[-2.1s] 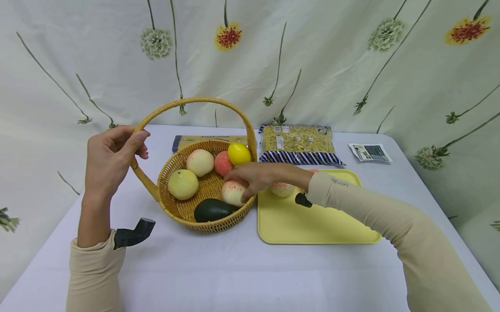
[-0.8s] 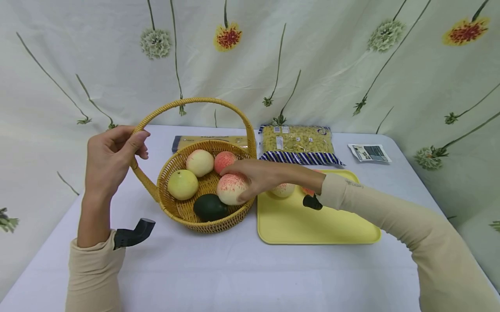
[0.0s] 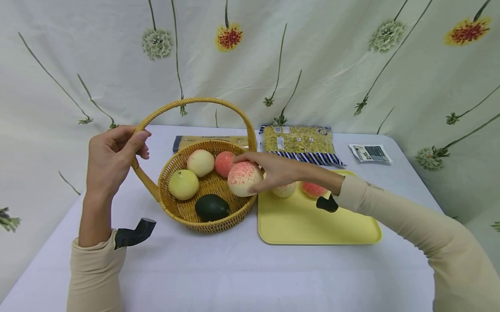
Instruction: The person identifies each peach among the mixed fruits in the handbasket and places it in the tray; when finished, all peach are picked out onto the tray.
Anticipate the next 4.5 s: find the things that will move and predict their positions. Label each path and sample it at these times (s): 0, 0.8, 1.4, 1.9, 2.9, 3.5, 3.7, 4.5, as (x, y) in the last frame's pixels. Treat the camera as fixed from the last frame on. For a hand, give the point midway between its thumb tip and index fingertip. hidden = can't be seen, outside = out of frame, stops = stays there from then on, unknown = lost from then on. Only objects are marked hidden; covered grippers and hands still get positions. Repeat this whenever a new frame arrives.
cream peach with pink speckles: (245, 179) (260, 176) (271, 173) (287, 170) (318, 166) (327, 168) (330, 168) (343, 170)
right hand: (231, 176) (247, 173) (261, 172) (276, 167) (306, 162) (315, 166) (318, 165) (331, 169)

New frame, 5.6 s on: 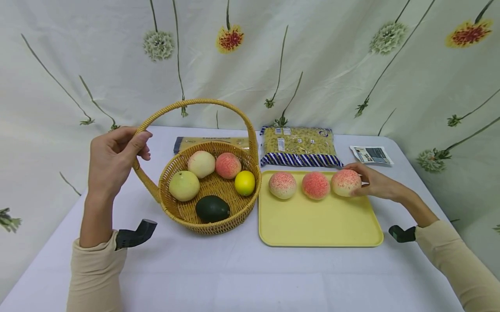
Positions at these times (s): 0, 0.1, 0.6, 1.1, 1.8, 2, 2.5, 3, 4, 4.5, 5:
right hand: (335, 181) (336, 181) (335, 181) (336, 180) (336, 182) (336, 182) (335, 177) (335, 167) (297, 163) (265, 162) (236, 165)

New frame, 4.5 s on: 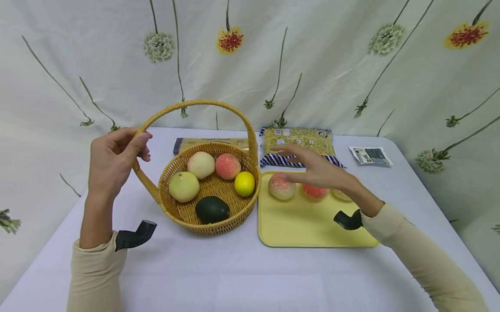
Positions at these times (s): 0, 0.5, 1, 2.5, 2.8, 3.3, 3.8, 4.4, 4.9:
right hand: (265, 163) (235, 166) (220, 162) (194, 155) (191, 153) (190, 156) (188, 162) (186, 165) (187, 167)

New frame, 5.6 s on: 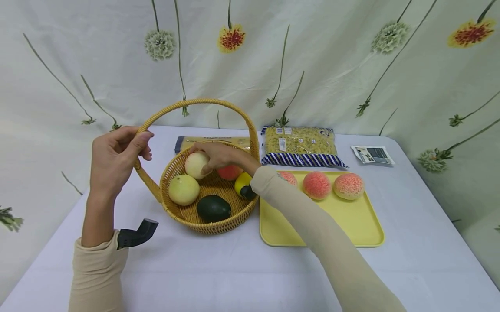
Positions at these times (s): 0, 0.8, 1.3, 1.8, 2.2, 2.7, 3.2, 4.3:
pale peach with pink blush: (198, 165) (198, 162) (210, 163) (227, 162) (239, 162) (254, 170) (269, 181) (284, 204)
right hand: (186, 163) (187, 160) (199, 161) (216, 159) (229, 157) (244, 167) (258, 181) (273, 204)

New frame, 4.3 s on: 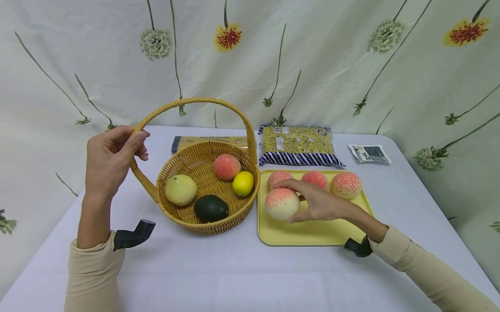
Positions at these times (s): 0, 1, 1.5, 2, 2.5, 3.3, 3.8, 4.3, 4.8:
pale peach with pink blush: (282, 204) (284, 209) (285, 212) (285, 211) (284, 214) stops
right hand: (271, 203) (274, 210) (275, 211) (274, 212) (274, 215) (274, 215) (273, 213) (274, 207) (271, 196)

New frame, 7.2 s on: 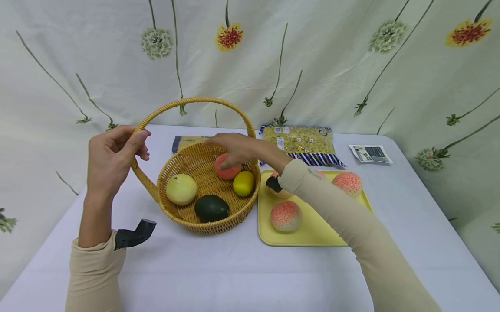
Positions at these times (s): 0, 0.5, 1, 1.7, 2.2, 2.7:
right hand: (201, 156) (201, 160) (204, 162) (209, 166) stops

